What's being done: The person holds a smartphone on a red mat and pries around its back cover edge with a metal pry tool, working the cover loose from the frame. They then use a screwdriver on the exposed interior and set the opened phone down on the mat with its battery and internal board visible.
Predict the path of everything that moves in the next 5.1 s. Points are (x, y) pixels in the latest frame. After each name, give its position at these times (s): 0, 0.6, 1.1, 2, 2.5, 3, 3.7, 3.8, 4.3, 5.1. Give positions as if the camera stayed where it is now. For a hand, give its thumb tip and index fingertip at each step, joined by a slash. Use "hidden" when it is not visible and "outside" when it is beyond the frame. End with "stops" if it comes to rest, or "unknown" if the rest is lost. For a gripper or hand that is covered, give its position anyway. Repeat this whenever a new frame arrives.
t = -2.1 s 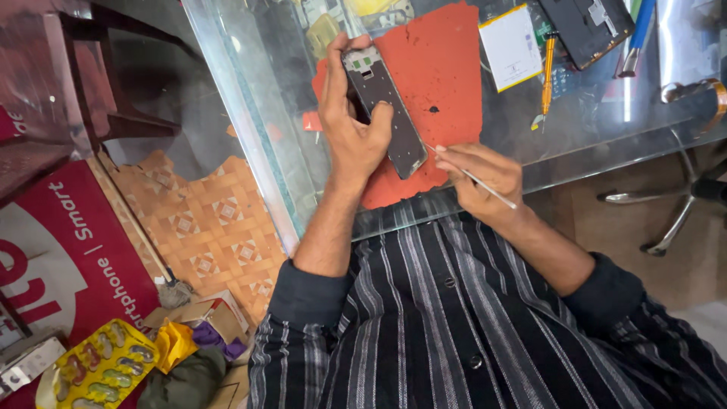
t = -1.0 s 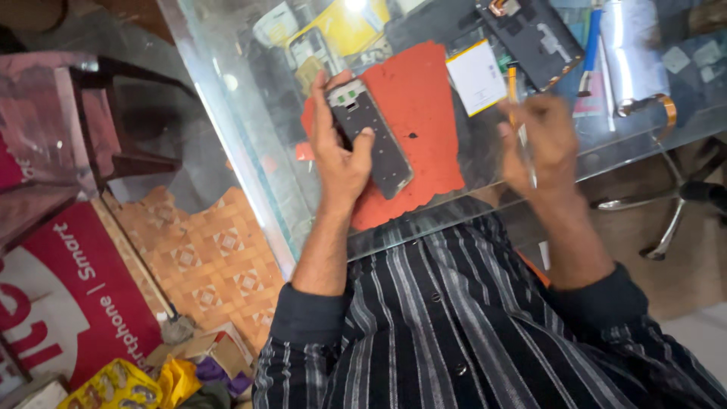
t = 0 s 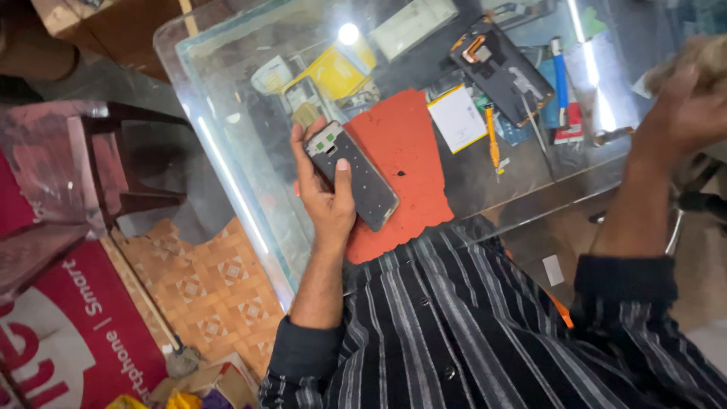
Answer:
black smartphone frame: (352, 176) (357, 175) (357, 175) (356, 176) (352, 178) (334, 190) (354, 203) (355, 202) (359, 199) (368, 219)
soldering iron with worn beige handle: (682, 68) (455, 213) (451, 209) (463, 232) (630, 95) (699, 35) hidden hidden hidden hidden
blue-handled pry tool: (560, 82) (560, 82) (560, 82) (560, 82) (560, 82) (560, 82) (500, 167) (437, 194) (444, 203) (419, 201)
left hand: (343, 161)/(297, 125) (348, 168)/(301, 131) (351, 167)/(303, 131) (348, 169)/(303, 133) (347, 166)/(308, 141) (316, 175)/(278, 154) (354, 199)/(308, 166) (355, 198)/(311, 163) (360, 195)/(320, 159) (377, 211)/(347, 201)
right hand: (650, 64)/(700, 42) (451, 224)/(450, 190) (446, 217)/(445, 186) (455, 245)/(455, 211) (609, 104)/(682, 63) (668, 44)/(716, 36) (481, 158)/(477, 133) (435, 196)/(427, 178) (426, 195)/(422, 187) (432, 214)/(421, 193)

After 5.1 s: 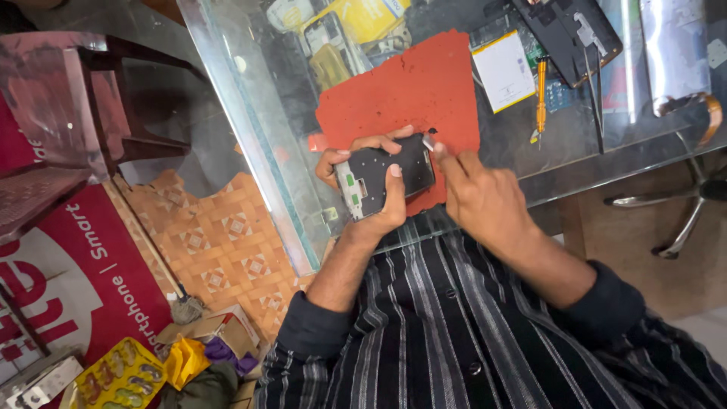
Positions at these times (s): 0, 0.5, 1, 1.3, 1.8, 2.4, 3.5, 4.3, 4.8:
black smartphone frame: (385, 175) (384, 170) (363, 106) (363, 103) (364, 102) (363, 104) (365, 104) (366, 126) (369, 145)
blue-handled pry tool: (443, 157) (438, 145) (438, 135) (438, 134) (411, 108) (434, 136) (391, 84) (442, 142) (437, 145)
left hand: (394, 167)/(364, 154) (394, 163)/(365, 141) (366, 102)/(339, 32) (368, 102)/(342, 28) (367, 103)/(344, 28) (365, 103)/(340, 28) (371, 103)/(350, 29) (373, 124)/(339, 59) (372, 140)/(325, 87)
right hand: (453, 173)/(443, 149) (450, 174)/(440, 144) (455, 153)/(433, 127) (452, 153)/(435, 127) (435, 137)/(415, 102) (452, 160)/(427, 123) (416, 115)/(396, 81) (464, 171)/(442, 144) (449, 167)/(438, 144)

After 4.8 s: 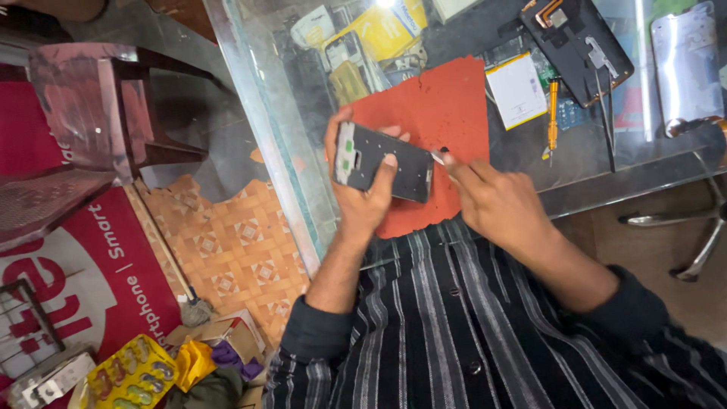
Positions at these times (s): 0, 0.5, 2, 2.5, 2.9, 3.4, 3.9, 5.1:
black smartphone frame: (384, 162) (386, 188) (375, 135) (376, 145) (382, 161) (378, 169) (377, 173) (368, 138)
blue-handled pry tool: (448, 164) (443, 164) (378, 96) (438, 164) (444, 181) (442, 153) (436, 153) (377, 94)
left hand: (387, 158)/(346, 110) (392, 177)/(349, 152) (379, 135)/(357, 72) (380, 144)/(350, 81) (387, 158)/(350, 108) (384, 159)/(338, 135) (384, 163)/(339, 136) (377, 135)/(331, 71)
right hand: (459, 184)/(449, 162) (453, 185)/(447, 169) (410, 132)/(387, 98) (458, 183)/(448, 160) (456, 191)/(450, 179) (447, 161)/(449, 151) (446, 170)/(440, 153) (391, 132)/(369, 98)

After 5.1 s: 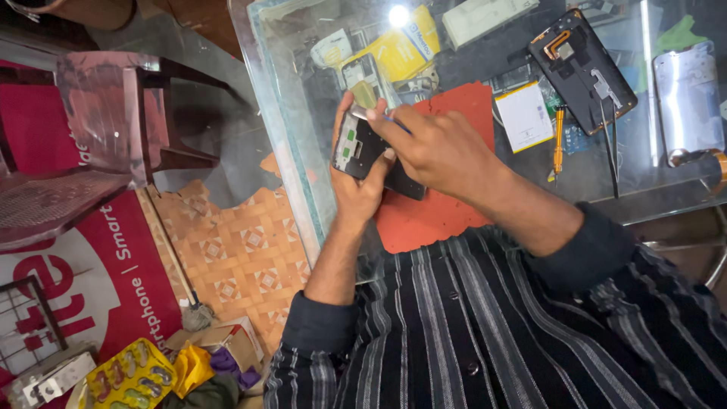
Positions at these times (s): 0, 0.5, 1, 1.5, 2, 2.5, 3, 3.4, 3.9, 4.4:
black smartphone frame: (379, 157) (387, 170) (375, 182) (372, 179) (372, 179) (374, 179) (378, 165) (381, 159) (390, 159) (393, 156)
blue-handled pry tool: (392, 120) (447, 180) (444, 183) (439, 176) (442, 177) (455, 196) (510, 127) stops
orange precision screwdriver: (559, 142) (559, 142) (559, 142) (559, 142) (559, 142) (559, 142) (559, 142) (560, 144) (495, 173) (496, 173)
left hand: (387, 153)/(347, 95) (392, 164)/(360, 120) (385, 172)/(346, 159) (381, 169)/(344, 152) (386, 170)/(368, 147) (387, 172)/(368, 148) (421, 176)/(381, 128) (430, 169)/(365, 114) (440, 174)/(372, 112) (443, 174)/(374, 104)
right hand: (400, 152)/(381, 120) (454, 196)/(449, 179) (446, 202)/(438, 182) (444, 211)/(433, 179) (447, 209)/(440, 181) (450, 218)/(440, 202) (549, 144)/(573, 134) (521, 156)/(536, 144) (463, 166)/(459, 156) (467, 167)/(461, 159)

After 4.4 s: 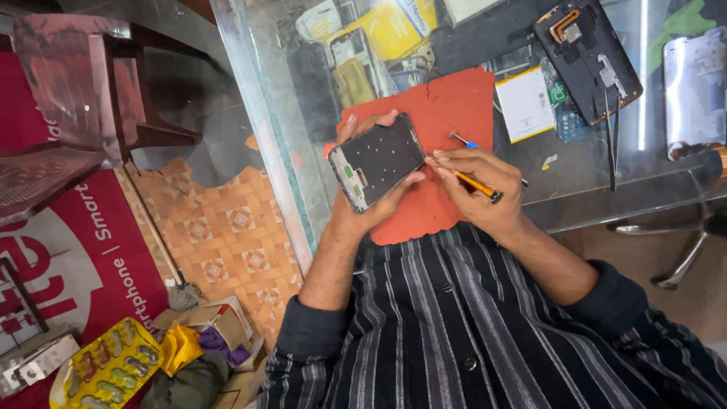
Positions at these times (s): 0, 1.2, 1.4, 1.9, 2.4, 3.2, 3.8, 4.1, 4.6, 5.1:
black smartphone frame: (377, 161) (385, 165) (395, 174) (393, 174) (401, 178) (410, 165) stops
orange precision screwdriver: (471, 183) (480, 187) (480, 188) (468, 178) (470, 153) (461, 129) (456, 133) (459, 129) (459, 132) (456, 135)
left hand: (425, 177)/(359, 113) (431, 179)/(374, 112) (427, 194)/(391, 146) (440, 222)/(385, 149) (393, 155)/(368, 118) (398, 133)/(383, 101) stops
right hand: (447, 170)/(441, 162) (449, 173)/(446, 164) (449, 179)/(447, 172) (440, 172)/(432, 157) (450, 143)/(443, 128) (440, 122)/(436, 109) (440, 125)/(434, 112) stops

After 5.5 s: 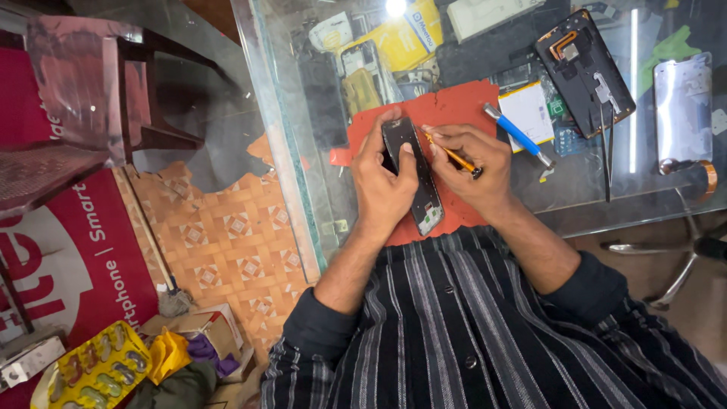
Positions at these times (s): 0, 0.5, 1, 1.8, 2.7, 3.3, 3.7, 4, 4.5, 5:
orange precision screwdriver: (453, 156) (456, 160) (457, 162) (452, 161) (450, 163) (453, 166) (452, 171) (450, 169) (449, 171) (457, 191)
right hand: (437, 147)/(436, 135) (439, 152)/(438, 140) (440, 152)/(439, 142) (435, 152)/(437, 142) (434, 152)/(434, 143) (435, 155)/(436, 144) (435, 162)/(434, 151) (435, 160)/(435, 147) (434, 160)/(433, 149) (438, 182)/(438, 174)

